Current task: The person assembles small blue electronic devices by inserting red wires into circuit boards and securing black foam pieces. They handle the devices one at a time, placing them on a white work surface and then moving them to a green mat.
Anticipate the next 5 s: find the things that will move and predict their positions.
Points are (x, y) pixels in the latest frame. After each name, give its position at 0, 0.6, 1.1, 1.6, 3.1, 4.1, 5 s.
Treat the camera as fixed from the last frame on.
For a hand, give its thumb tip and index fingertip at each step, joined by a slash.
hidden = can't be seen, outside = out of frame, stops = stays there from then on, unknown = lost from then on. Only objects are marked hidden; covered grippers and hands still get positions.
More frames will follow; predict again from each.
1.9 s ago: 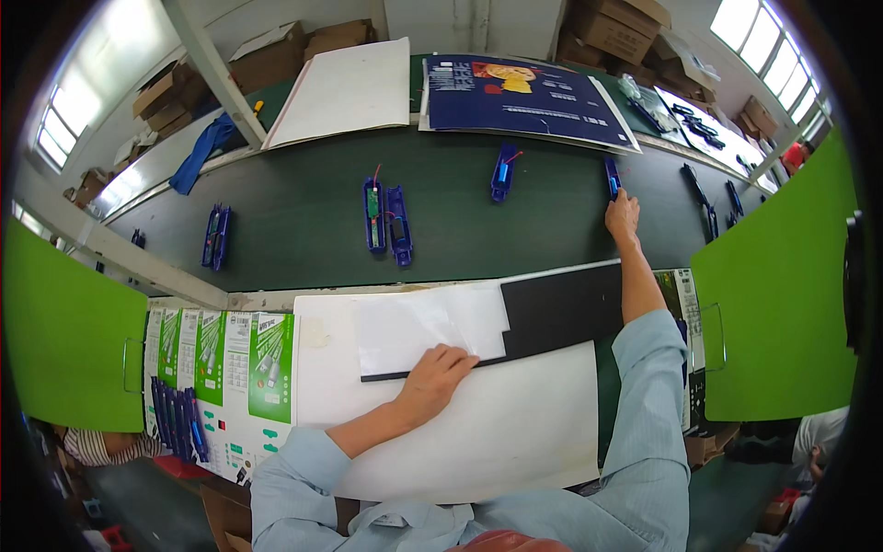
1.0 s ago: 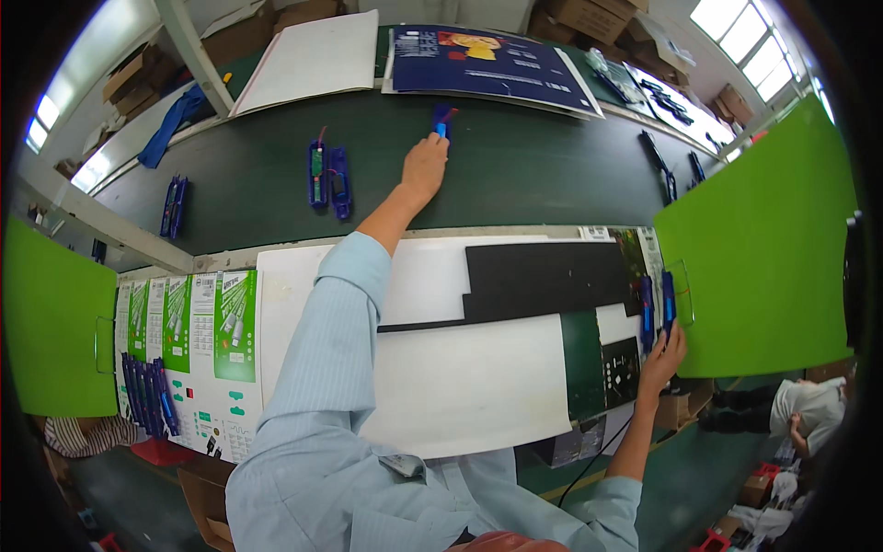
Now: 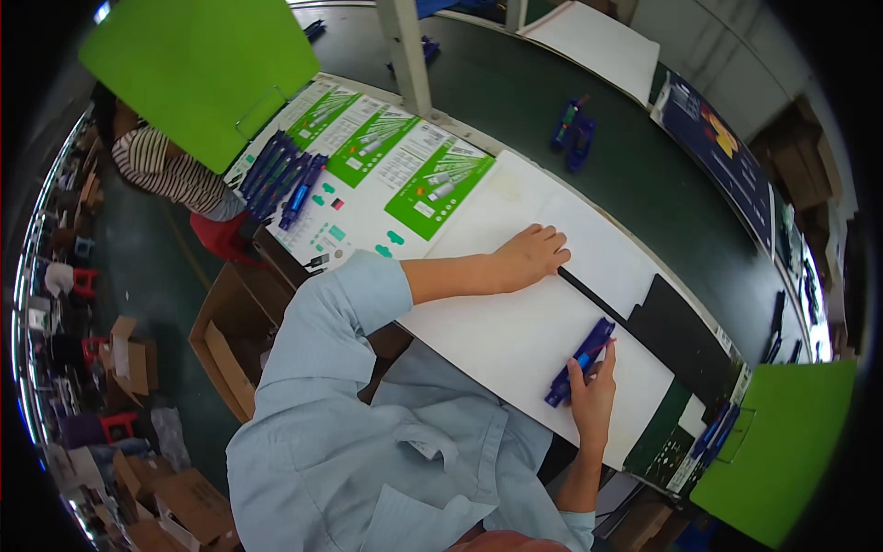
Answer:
blue casing half with battery: (581, 362) (566, 368) (556, 359) stops
blue casing half with circuit board: (288, 185) (288, 185) (294, 178) (547, 334) (542, 342) stops
black foam sheet on white backing: (642, 293) (578, 263) stops
left hand: (555, 272)/(558, 264) (326, 191)/(315, 183) (281, 194)/(278, 193) (526, 371)/(531, 363) (511, 409)/(528, 385) (511, 401)/(524, 388) (509, 403)/(522, 391)
right hand: (576, 365)/(612, 342) (569, 366)/(601, 343) (552, 363)/(588, 340) (577, 340)/(581, 343) (553, 367)/(555, 362) (551, 358)/(551, 353) (548, 359)/(549, 353)

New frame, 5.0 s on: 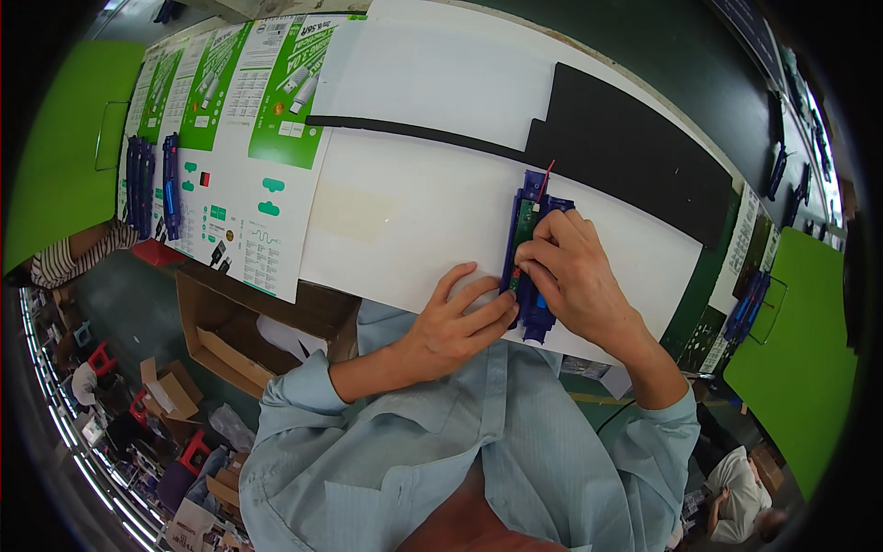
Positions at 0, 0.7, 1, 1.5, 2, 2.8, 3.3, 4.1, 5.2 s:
blue casing half with battery: (545, 272) (546, 273) (545, 273) (545, 274) (544, 272) (542, 268) (546, 267) (581, 213) outside
blue casing half with circuit board: (523, 236) (524, 236) (525, 236) (524, 237) (521, 254) (518, 248) (520, 242) (565, 182) outside
blue casing half with battery: hidden hidden (776, 107) (776, 107) (776, 107) (776, 107) (776, 107) (776, 107) (715, 69)
small black foam piece: hidden hidden hidden hidden (540, 128) (565, 281) (548, 300) (572, 246) hidden
left hand: (495, 329)/(508, 312) (496, 327)/(508, 311) (496, 328)/(508, 312) (497, 326)/(513, 306) (495, 124)/(523, 98) (518, 348)/(539, 327) (519, 342)/(540, 325) (534, 308)/(560, 285) (696, 136)/(701, 99)
right hand: (530, 268)/(528, 260) (532, 279)/(523, 263) (533, 276)/(524, 263) (531, 278)/(525, 267) (547, 139)/(549, 115) (575, 273)/(576, 259) (551, 288)/(554, 277) (590, 280)/(607, 211) (703, 52)/(711, 57)

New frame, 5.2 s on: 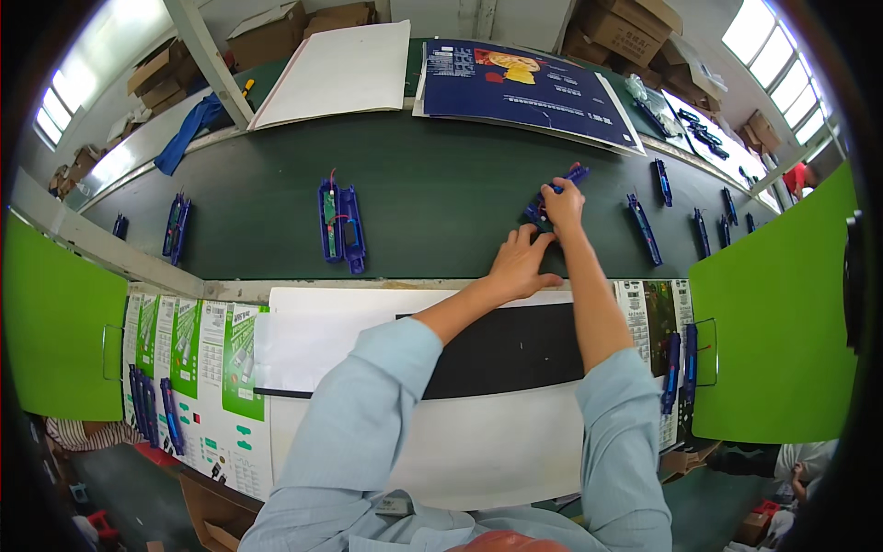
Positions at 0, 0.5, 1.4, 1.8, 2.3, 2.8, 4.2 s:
black foam sheet on white backing: (421, 355) (421, 355) (411, 346) (389, 326) (359, 348) (358, 345) (353, 342)
blue casing half with circuit board: (541, 225) (533, 285) (379, 476) (379, 476) (379, 476) (379, 476) (385, 459)
blue casing half with battery: (556, 193) (607, 206) (415, 469) (415, 469) (415, 469) (415, 469) (423, 459)
small black foam piece: hidden hidden hidden hidden hidden (524, 317) (426, 479)
left hand: (552, 278)/(546, 241) (532, 281)/(540, 250) (374, 409)/(372, 392) (313, 388)/(311, 382) (454, 388)/(465, 366) (494, 383)/(511, 351) (419, 514)/(434, 500)
right hand: (544, 182)/(555, 178) (587, 225)/(592, 201) (569, 340)/(575, 319) (567, 350)/(581, 327) (533, 331)/(532, 310) (523, 324)/(529, 313) (429, 473)/(433, 462)

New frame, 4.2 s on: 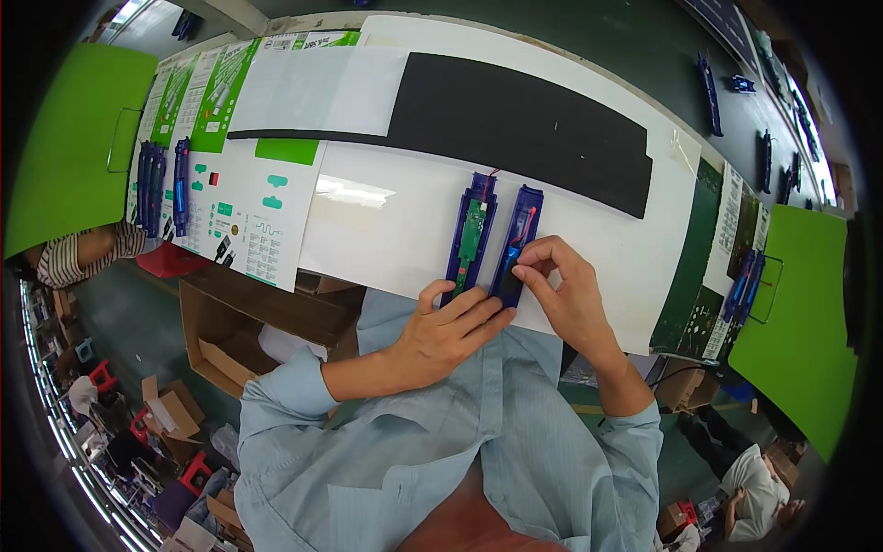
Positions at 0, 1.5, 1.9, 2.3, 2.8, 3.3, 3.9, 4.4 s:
blue casing half with circuit board: (470, 237) (460, 238) (449, 240) (446, 235) (444, 234) (433, 231) (519, 78) outside
blue casing half with battery: (517, 248) (495, 252) (472, 254) (464, 255) (455, 253) (441, 253) (544, 120) outside
small black foam piece: (509, 280) hidden hidden hidden hidden hidden (543, 130) outside
left hand: (481, 331)/(508, 313) (463, 275)/(462, 256) (454, 284)/(457, 269) (466, 331)/(464, 295) (466, 331)/(464, 296) (462, 328)/(457, 293) (471, 209)/(474, 180) (597, 47)/(601, 32)
right hand: (516, 272)/(524, 258) (487, 255)/(487, 246) (475, 267)/(473, 258) (474, 265)/(476, 260) (472, 266)/(475, 262) (471, 268)/(462, 254) (518, 169)/(509, 104) (649, 9)/(666, 5)

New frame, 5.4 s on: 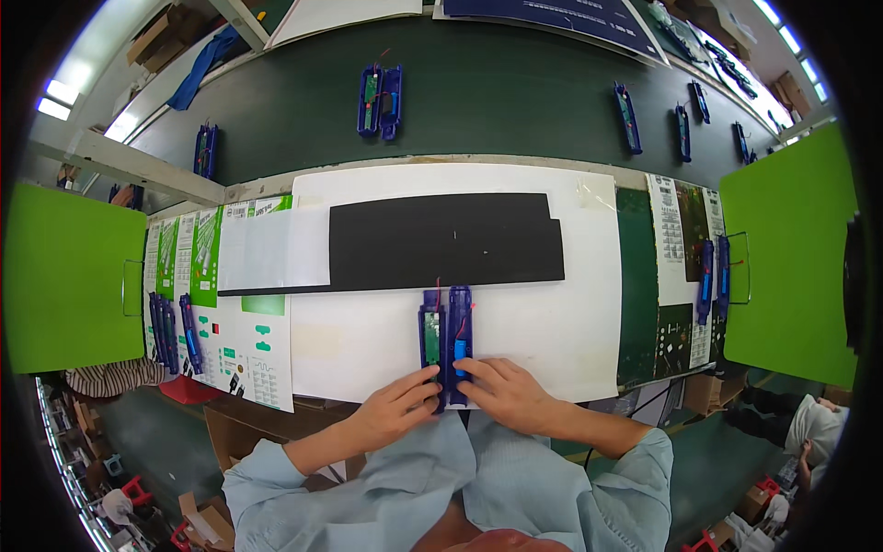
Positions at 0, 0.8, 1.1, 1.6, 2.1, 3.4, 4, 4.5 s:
black foam sheet on white backing: (386, 244) (388, 221) (390, 214) (382, 215) (385, 210) (378, 221) stops
blue casing half with battery: (459, 345) (470, 346) (470, 346) (470, 346) (470, 346) (470, 346) (473, 337) (477, 339)
small black foam piece: hidden hidden hidden (560, 215) (563, 216) (579, 235) (489, 348) (476, 359)
left hand: (430, 419)/(436, 406) (504, 249)/(513, 206) (535, 249)/(538, 199) (542, 248)/(533, 194) (544, 246)/(534, 192) (531, 243)/(520, 197) (465, 411)/(479, 394) (466, 410)/(480, 394)
right hand: (478, 401)/(462, 383) (551, 230)/(558, 208) (550, 226)/(559, 209) (558, 223)/(564, 209) (559, 217)/(566, 207) (591, 233)/(583, 222) (479, 353)/(478, 345) (475, 353)/(477, 340)

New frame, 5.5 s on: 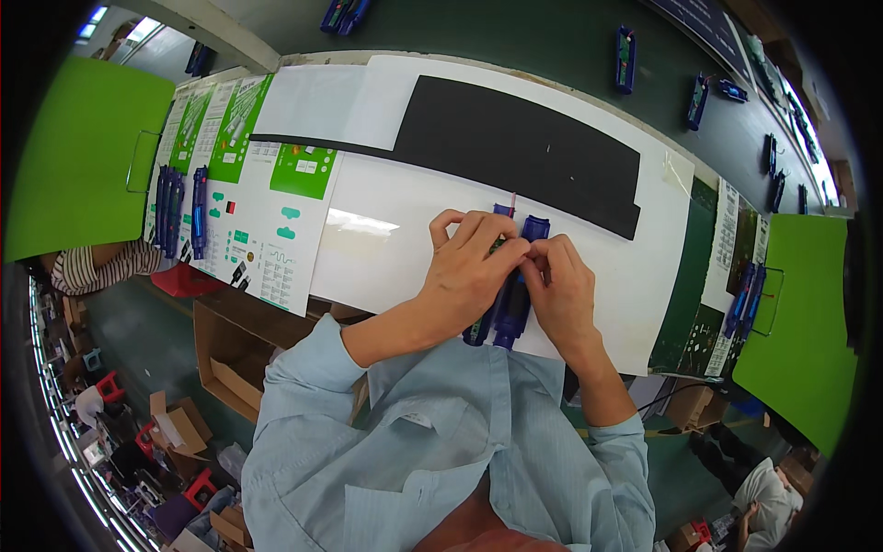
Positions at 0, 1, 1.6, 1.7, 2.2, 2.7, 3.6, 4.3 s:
blue casing half with circuit board: (488, 275) (489, 272) (488, 273) (490, 274) (496, 272) (498, 271) (496, 270) (478, 210)
blue casing half with battery: (520, 282) (520, 282) (515, 283) (515, 284) (514, 288) (515, 291) (518, 296) (521, 247)
small black foam piece: (516, 297) (515, 301) hidden hidden hidden hidden hidden (521, 259)
left hand: (515, 260)/(522, 249) (501, 277)/(499, 272) (481, 308)/(482, 295) (480, 312)/(482, 298) (481, 356)/(490, 328) (479, 347)/(489, 322) (478, 347)/(488, 322) (456, 308)/(467, 279)
right hand: (519, 260)/(532, 255) (513, 273)/(517, 263) (498, 288)/(499, 281) (498, 286)/(500, 280) (499, 296)/(501, 291) (497, 306)/(496, 298) (495, 300)/(487, 287) (513, 285)/(511, 214)

